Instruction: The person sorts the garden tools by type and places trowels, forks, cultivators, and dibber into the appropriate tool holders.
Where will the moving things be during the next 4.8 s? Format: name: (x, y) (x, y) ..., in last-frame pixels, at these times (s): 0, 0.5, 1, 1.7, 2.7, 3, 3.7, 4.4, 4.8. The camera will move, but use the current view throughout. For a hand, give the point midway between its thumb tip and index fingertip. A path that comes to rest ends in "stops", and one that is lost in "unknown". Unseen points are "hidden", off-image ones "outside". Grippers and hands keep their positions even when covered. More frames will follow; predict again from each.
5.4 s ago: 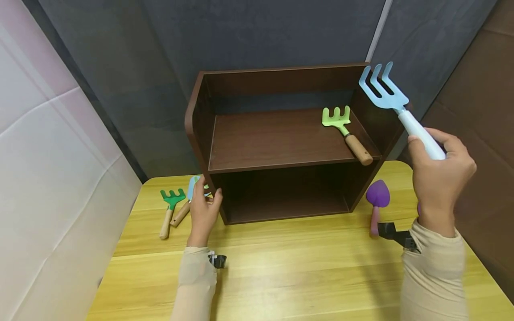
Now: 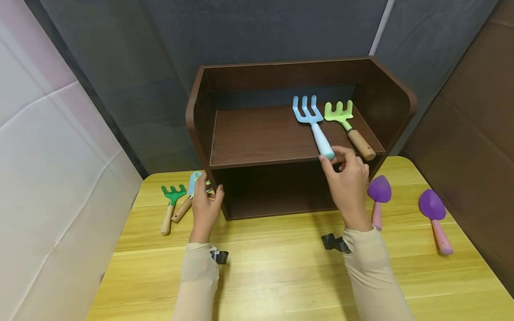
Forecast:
right hand: (315, 153) (312, 150) (312, 150) (343, 149) (432, 161) (438, 173) (444, 199) (440, 219) (435, 224)

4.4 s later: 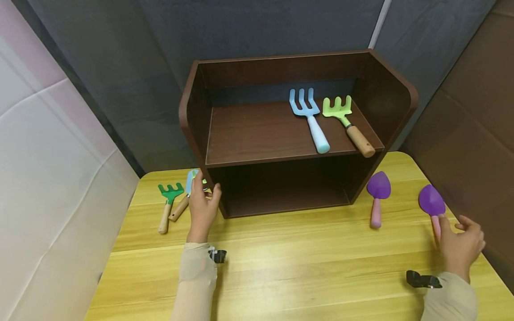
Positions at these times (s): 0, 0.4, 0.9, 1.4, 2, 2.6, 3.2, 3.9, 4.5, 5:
purple trowel with pink handle: (434, 217) (434, 217) (435, 217) (435, 216) (434, 216) (434, 217) (434, 218) (436, 221) (441, 219) (451, 212)
right hand: (440, 216) (435, 221) (434, 229) (434, 232) (429, 231) (427, 230) (428, 230) (433, 231) (440, 231) (448, 222)

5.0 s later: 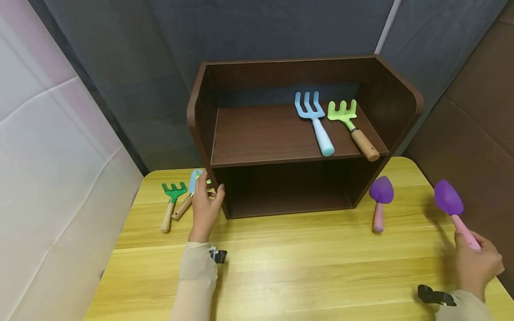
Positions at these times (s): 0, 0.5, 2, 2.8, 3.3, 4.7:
purple trowel with pink handle: (455, 217) (465, 209) (462, 207) (443, 209) (428, 212) (360, 202)
right hand: (451, 228) (459, 222) (460, 225) (448, 228) (434, 234) (362, 216)

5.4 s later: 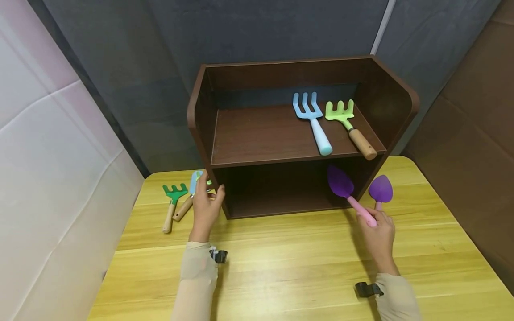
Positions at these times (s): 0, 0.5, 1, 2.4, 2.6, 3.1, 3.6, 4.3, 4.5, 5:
purple trowel with pink handle: (350, 198) (346, 200) (342, 199) (333, 193) (333, 193) (333, 193) (333, 193) (333, 193) (333, 192) (331, 189)
right hand: (350, 212) (344, 211) (339, 209) (327, 203) (327, 204) (330, 206) (334, 212) (337, 218) (337, 217) (332, 213)

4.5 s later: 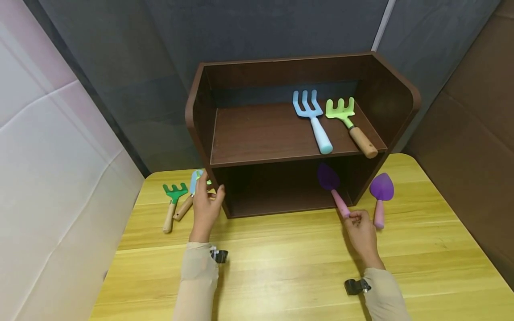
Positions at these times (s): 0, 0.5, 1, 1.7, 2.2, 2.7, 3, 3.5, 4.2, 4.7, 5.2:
right hand: (337, 216) (333, 212) (332, 210) (333, 207) (350, 202) (365, 205) (366, 207) (364, 208) (366, 211) (368, 211) (371, 210)

